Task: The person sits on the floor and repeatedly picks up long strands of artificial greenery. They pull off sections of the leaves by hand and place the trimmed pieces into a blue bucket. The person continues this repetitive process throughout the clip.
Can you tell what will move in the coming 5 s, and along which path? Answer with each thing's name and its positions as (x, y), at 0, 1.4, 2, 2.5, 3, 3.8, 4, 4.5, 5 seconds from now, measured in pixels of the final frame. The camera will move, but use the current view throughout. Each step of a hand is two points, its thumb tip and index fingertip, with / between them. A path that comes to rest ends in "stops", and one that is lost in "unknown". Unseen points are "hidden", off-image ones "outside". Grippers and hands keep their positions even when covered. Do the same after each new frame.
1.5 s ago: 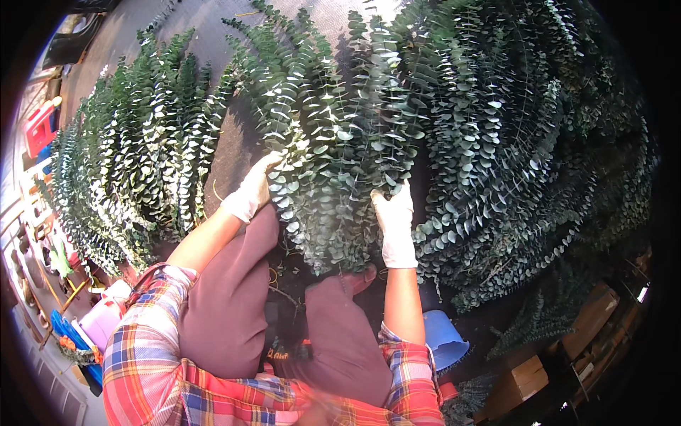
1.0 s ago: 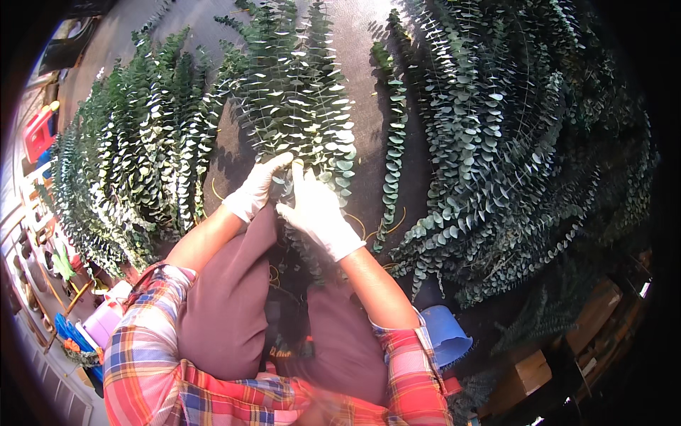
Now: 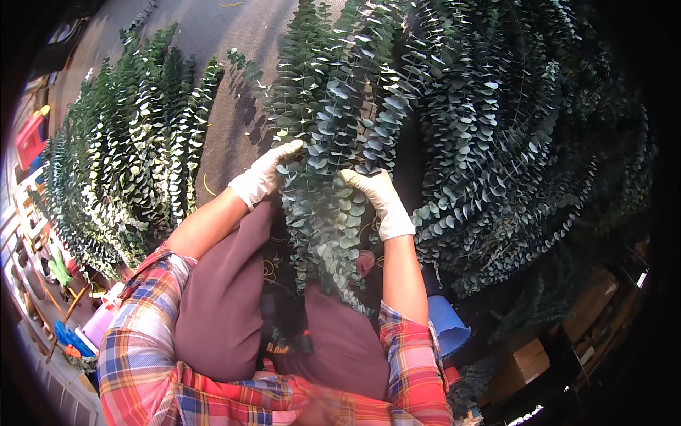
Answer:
bunch of eucalyptus stems: (325, 144) (289, 144) (284, 141) (291, 150) (290, 153) (299, 149) (306, 151) (308, 129) (306, 128)
broad-leaved eucalyptus stem: hidden hidden hidden hidden hidden (401, 140) (406, 138) (382, 129) hidden
left hand: (298, 142)/(310, 142) (285, 157)/(295, 154) (278, 153)/(292, 156) (274, 146)/(286, 146) (277, 150)/(288, 144) (272, 150)/(277, 142) (249, 145)/(231, 133) (301, 157)/(321, 147) (295, 161)/(308, 145)
right hand: (342, 173)/(345, 171) (376, 160)/(393, 147) (292, 174)/(296, 157) (351, 155)/(350, 151) (308, 161)/(310, 150) (381, 150)/(380, 139) (383, 146)/(387, 134) (364, 141)/(363, 130) (319, 161)/(328, 146)

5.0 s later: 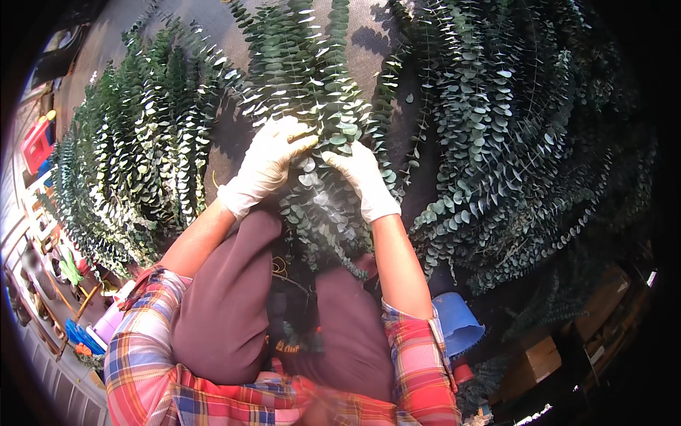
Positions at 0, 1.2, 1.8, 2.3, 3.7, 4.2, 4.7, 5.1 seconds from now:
bunch of eucalyptus stems: (314, 122) (324, 149) (279, 107) (279, 107) (312, 130) (293, 118) (327, 90) (597, 147)
long curved eucalyptus stem: hidden (551, 322) (318, 368) (82, 254) hidden hidden hidden hidden
left hand: (304, 157)/(316, 140) (303, 163)/(314, 147) (199, 297)/(195, 287) (108, 274)/(110, 263) (278, 158)/(275, 154) (293, 128)/(308, 132) (315, 163)/(341, 153) (415, 375)/(465, 300)
right hand: (328, 156)/(337, 140) (577, 312)/(592, 274) (480, 330)/(482, 274) (383, 223)/(377, 213) (356, 162)/(398, 134) (281, 168)/(299, 133) (299, 195)/(358, 138) (364, 325)/(529, 376)

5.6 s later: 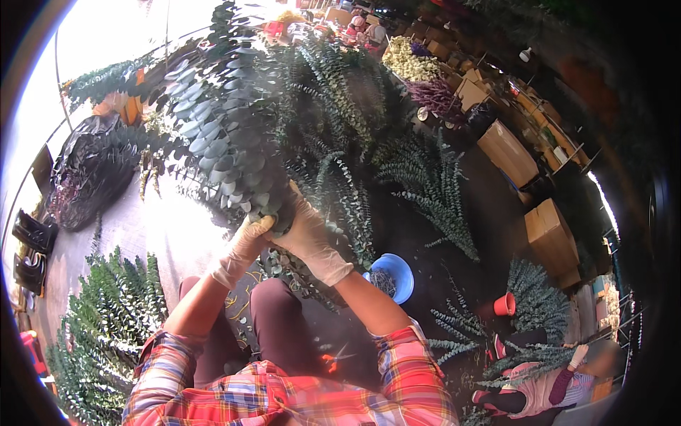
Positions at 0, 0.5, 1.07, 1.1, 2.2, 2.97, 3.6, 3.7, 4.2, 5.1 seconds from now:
bunch of eucalyptus stems: (239, 165) (270, 179) (378, 280) (385, 289) (424, 310) (462, 314) (455, 329) stops
short eucalyptus stem: hidden hidden hidden hidden hidden (363, 332) (363, 332) (362, 309) (405, 319) hidden
left hand: (265, 217)/(276, 198) (310, 251)/(318, 228) (346, 313)/(358, 304) (340, 308)/(355, 300) (340, 320)/(340, 295) (328, 322)/(335, 291) (327, 331)/(339, 299) (328, 332)/(341, 300) (330, 333)/(346, 302) (334, 335)/(345, 306)
right hand: (261, 228)/(285, 175) (301, 253)/(330, 198) (410, 322)/(430, 302) (420, 328)/(440, 307) (434, 361)/(457, 351) (486, 358)/(510, 334) (337, 353)/(354, 341) (334, 352)/(349, 341) (388, 354)/(385, 350) (327, 332)/(333, 322)

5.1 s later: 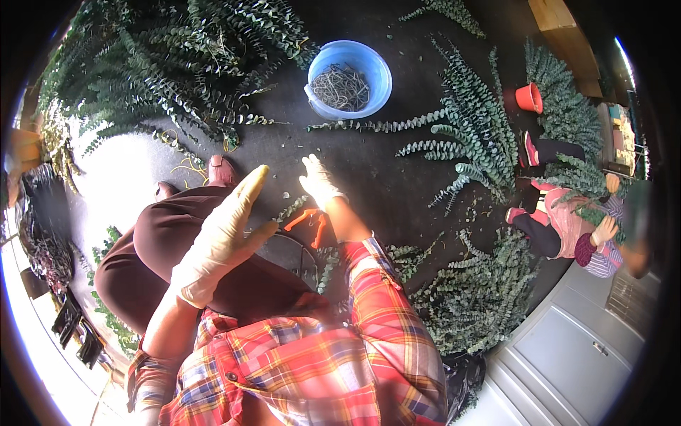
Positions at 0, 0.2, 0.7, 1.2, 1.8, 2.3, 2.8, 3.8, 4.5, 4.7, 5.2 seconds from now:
sparse round-leaved eucalyptus stem: hidden hidden hidden hidden hidden (509, 116) (561, 155) (617, 239) outside (222, 54) (235, 63)
left hand: (270, 228)/(266, 175) (277, 232)/(271, 163) (297, 204)/(323, 161) (334, 137)/(360, 112) (349, 127)/(376, 105) (328, 158)/(361, 129) (280, 182)/(308, 152) (427, 262)/(459, 172) (367, 171)/(385, 156) (362, 173)/(385, 155) (281, 115)/(312, 95)
right hand: (303, 177)/(306, 160) (335, 164)/(335, 162) (428, 103)/(442, 95) (437, 85)/(455, 78) (450, 81)/(452, 83) (534, 128)/(533, 126) (605, 170)/(605, 163) unknown

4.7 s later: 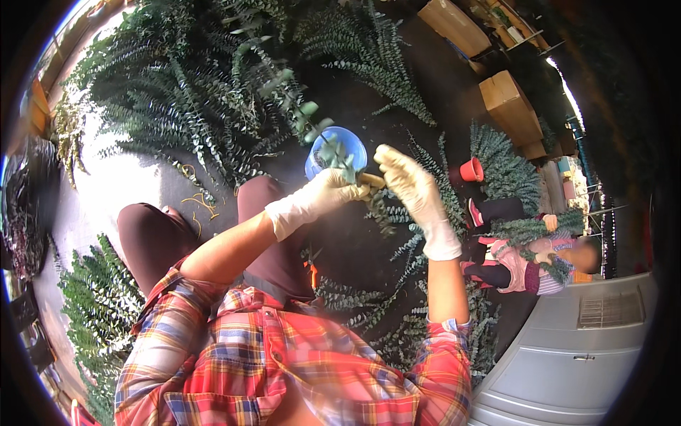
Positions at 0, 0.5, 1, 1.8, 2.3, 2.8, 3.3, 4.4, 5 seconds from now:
sparse round-leaved eucalyptus stem: (303, 115) (309, 122) (405, 221) (294, 117) (197, 138) (239, 119) (292, 101) (381, 138) (388, 144)
left hand: (366, 189)/(375, 184) (337, 151)/(346, 148) (330, 221)/(320, 214) (265, 209)/(271, 202) (195, 173)/(201, 157) (86, 189)/(91, 171) (287, 173)/(286, 165) (409, 173)/(401, 183) (395, 197)/(392, 195)
right hand: (389, 173)/(387, 151) (369, 197)/(362, 194) (326, 229)/(327, 224) (346, 249)/(344, 245) (423, 346)/(424, 346) (307, 291)/(302, 287) (410, 240)/(409, 239) (424, 216)/(426, 215) (485, 212)/(487, 212)

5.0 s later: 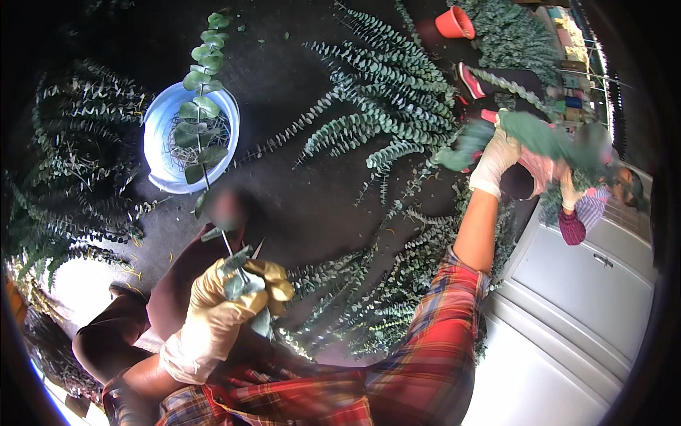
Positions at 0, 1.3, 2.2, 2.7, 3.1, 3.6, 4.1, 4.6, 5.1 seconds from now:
sparse round-leaved eucalyptus stem: (199, 122) (91, 213) (113, 204) (53, 253) (65, 365) (91, 425) hidden hidden hidden
long tapered eucalyptus stem: (521, 128) (451, 208) (524, 157) (103, 262) hidden hidden hidden hidden hidden
left hand: (256, 295)/(257, 267) (169, 294)/(172, 279) (175, 294)/(179, 277) (151, 319)/(151, 299) (98, 387)/(84, 374) (107, 423)/(101, 422) (186, 407)/(185, 407) (198, 404)/(196, 407) (279, 379)/(279, 378)
right hand: (494, 113)/(496, 111) (420, 221)/(420, 203) (460, 215)/(467, 208) (224, 297)/(225, 293) unknown

